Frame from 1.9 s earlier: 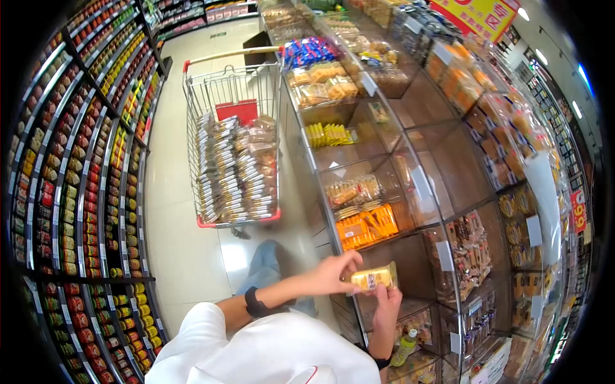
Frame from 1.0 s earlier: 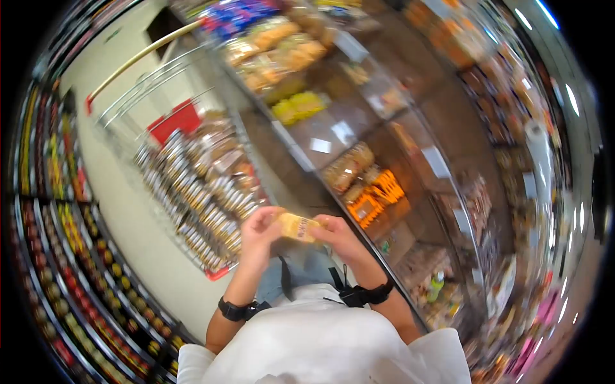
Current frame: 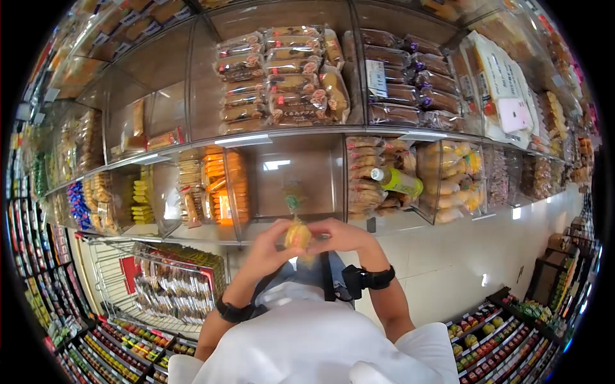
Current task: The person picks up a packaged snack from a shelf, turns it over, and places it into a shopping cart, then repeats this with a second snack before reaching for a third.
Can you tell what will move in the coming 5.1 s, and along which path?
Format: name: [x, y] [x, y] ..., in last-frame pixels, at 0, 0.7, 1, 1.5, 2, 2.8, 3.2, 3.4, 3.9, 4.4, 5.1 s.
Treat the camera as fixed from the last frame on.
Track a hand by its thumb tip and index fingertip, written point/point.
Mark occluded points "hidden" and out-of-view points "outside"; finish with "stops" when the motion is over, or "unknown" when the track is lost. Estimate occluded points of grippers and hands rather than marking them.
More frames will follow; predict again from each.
small yellow snack packet: [298, 236] [257, 233] [225, 236] [275, 206] [276, 215] stops
bunch of clear-wrapped brown cakes: [312, 99] [312, 99] [312, 99] [312, 99] [312, 99] [312, 99] [312, 99] [312, 99] [312, 99] [312, 99] [290, 90]
wire shopping cart with red trim: [163, 283] [163, 283] [163, 283] [159, 289] [160, 283] [158, 289] [158, 290] [161, 288] [162, 277] [155, 275] [150, 282]
left hand: [304, 251]/[299, 228] [239, 244]/[248, 227] [192, 255]/[201, 246] [204, 275]/[207, 275] [207, 281]/[205, 277] [212, 276]/[211, 277] [213, 274]/[211, 275] [215, 266]/[212, 264] [217, 252]/[217, 250] [209, 242]/[211, 246] [193, 257]/[195, 256]
right hand: [308, 254]/[301, 240] [271, 255]/[278, 254] [236, 252]/[249, 242] [275, 211]/[280, 199] [294, 228]/[295, 220] [285, 231]/[300, 225] [284, 246]/[294, 225] [281, 248]/[293, 228] [280, 237]/[289, 228] [264, 214]/[273, 199] [309, 104]/[306, 71]

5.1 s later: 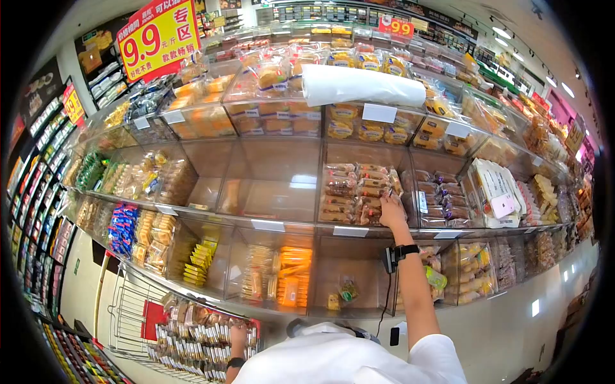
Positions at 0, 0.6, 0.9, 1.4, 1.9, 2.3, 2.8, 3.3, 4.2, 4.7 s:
bunch of clear-wrapped brown cakes: [373, 206] [377, 202] [362, 231] [347, 259] [352, 265] [350, 266] [343, 272] [345, 275] [354, 259] [355, 264]
left hand: [245, 324]/[245, 325] [271, 259]/[269, 248] [345, 259]/[319, 197] [337, 260]/[315, 224] [340, 273]/[330, 234] [333, 265]/[323, 235] [319, 259]/[323, 247] [315, 269]/[316, 247] [332, 269]/[326, 243] [331, 276]/[329, 254]
right hand: [383, 216]/[383, 196] [383, 215]/[390, 191] [378, 253]/[384, 211] [351, 280]/[371, 239] [363, 271]/[381, 240] [365, 271]/[380, 242] [357, 278]/[372, 249] [358, 302]/[384, 251] [371, 271]/[367, 249] [369, 266]/[369, 246]

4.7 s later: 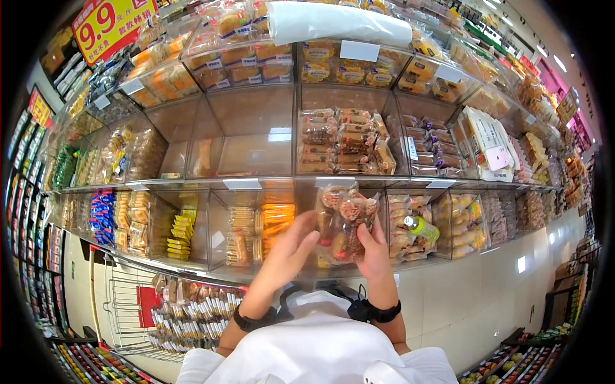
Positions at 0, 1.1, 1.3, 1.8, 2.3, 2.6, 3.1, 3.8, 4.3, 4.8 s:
bunch of clear-wrapped brown cakes: [343, 222] [318, 225] [321, 228] [328, 221] [328, 228] [326, 217] [341, 224] [339, 230] [347, 230] [348, 228]
left hand: [316, 238]/[311, 212] [280, 216]/[321, 211] [286, 217]/[326, 211] [311, 226]/[311, 209] [308, 231]/[319, 217] [315, 220]/[308, 198] [312, 225]/[315, 201] [321, 229]/[304, 200] [315, 232]/[311, 211] [314, 227]/[309, 211]
right hand: [360, 223]/[358, 199] [350, 244]/[349, 220] [344, 249]/[348, 222] [326, 246]/[344, 207] [348, 236]/[336, 223] [354, 234]/[340, 214] [351, 249]/[351, 207] [346, 258]/[343, 226] [360, 248]/[351, 223] [372, 248]/[355, 227]

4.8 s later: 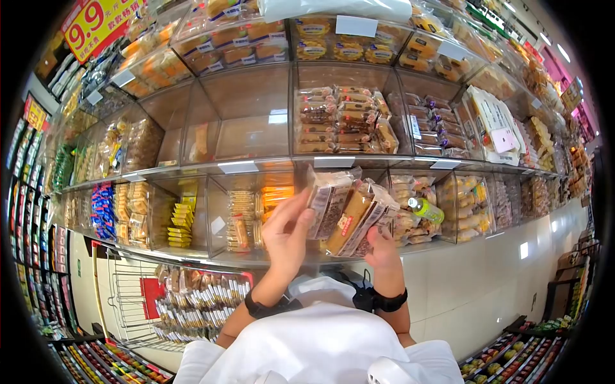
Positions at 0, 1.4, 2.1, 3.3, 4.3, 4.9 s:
bunch of clear-wrapped brown cakes: [348, 211] [361, 213] [336, 227] [327, 253] [333, 218] [333, 219]
left hand: [311, 210]/[305, 193] [343, 236]/[315, 181] [344, 275]/[316, 183] [325, 210]/[348, 223] [313, 239]/[318, 193] [335, 243]/[310, 192]
right hand: [374, 232]/[355, 209] [363, 237]/[368, 188] [321, 264]/[352, 193] [341, 263]/[327, 240] [329, 249]/[350, 189] [365, 189]/[323, 188]

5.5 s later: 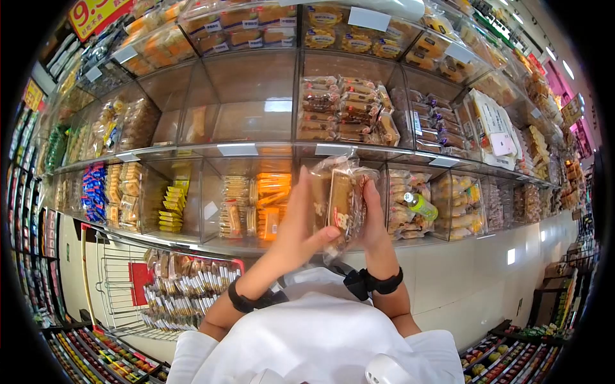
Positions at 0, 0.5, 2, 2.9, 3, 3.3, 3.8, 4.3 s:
bunch of clear-wrapped brown cakes: [340, 204] [344, 212] [306, 183] [310, 194] [310, 194] [311, 195] [316, 199] [321, 203]
left hand: [339, 231]/[303, 173] [347, 213]/[328, 174] [311, 192]/[295, 166] [315, 204]/[299, 175] [317, 203]/[300, 175] [319, 207]/[303, 177] [321, 220]/[320, 188] [318, 223]/[309, 185]
right hand: [368, 178]/[332, 175] [375, 184]/[337, 178] [165, 349]/[168, 334] [162, 360]/[173, 336] [171, 375]/[179, 349] [173, 366]/[181, 343] [283, 229]/[277, 228] [321, 206]/[315, 202]

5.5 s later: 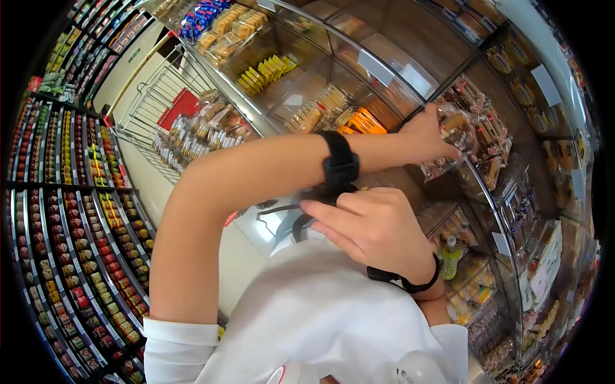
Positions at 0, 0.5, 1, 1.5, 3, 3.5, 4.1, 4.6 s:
bunch of clear-wrapped brown cakes: [448, 142] [392, 152] [315, 150] [191, 148] [168, 134] [170, 138] [167, 135] [160, 139]
left hand: [457, 158]/[432, 112] [392, 136]/[399, 143] [277, 121]/[328, 121] [164, 138]/[206, 131] [161, 145]/[171, 136] [158, 147]/[168, 136] [152, 143]/[172, 126] [142, 147]/[165, 133]
right hand: [328, 228]/[314, 204] [407, 214]/[405, 214] [381, 203]/[378, 204] [202, 163]/[216, 139] [170, 137]/[178, 129] [176, 152]/[181, 148] [171, 148]/[182, 148] [170, 142]/[175, 132]

